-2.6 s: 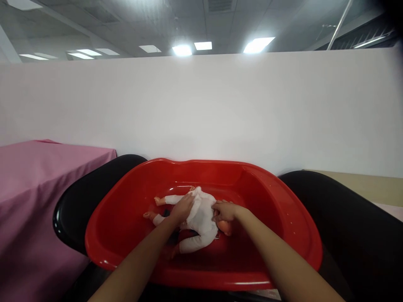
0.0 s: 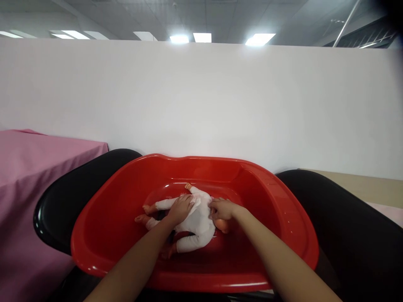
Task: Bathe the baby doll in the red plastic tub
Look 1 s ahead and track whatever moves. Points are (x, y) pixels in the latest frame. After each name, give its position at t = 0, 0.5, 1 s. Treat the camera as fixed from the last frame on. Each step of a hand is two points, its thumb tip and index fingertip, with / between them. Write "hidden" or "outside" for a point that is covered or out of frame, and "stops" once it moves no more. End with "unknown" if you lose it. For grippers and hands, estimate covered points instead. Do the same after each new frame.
small white washcloth: (194, 203) (178, 203) (199, 205)
left hand: (194, 202)/(195, 197) (173, 200)/(174, 201) (194, 200)/(196, 198)

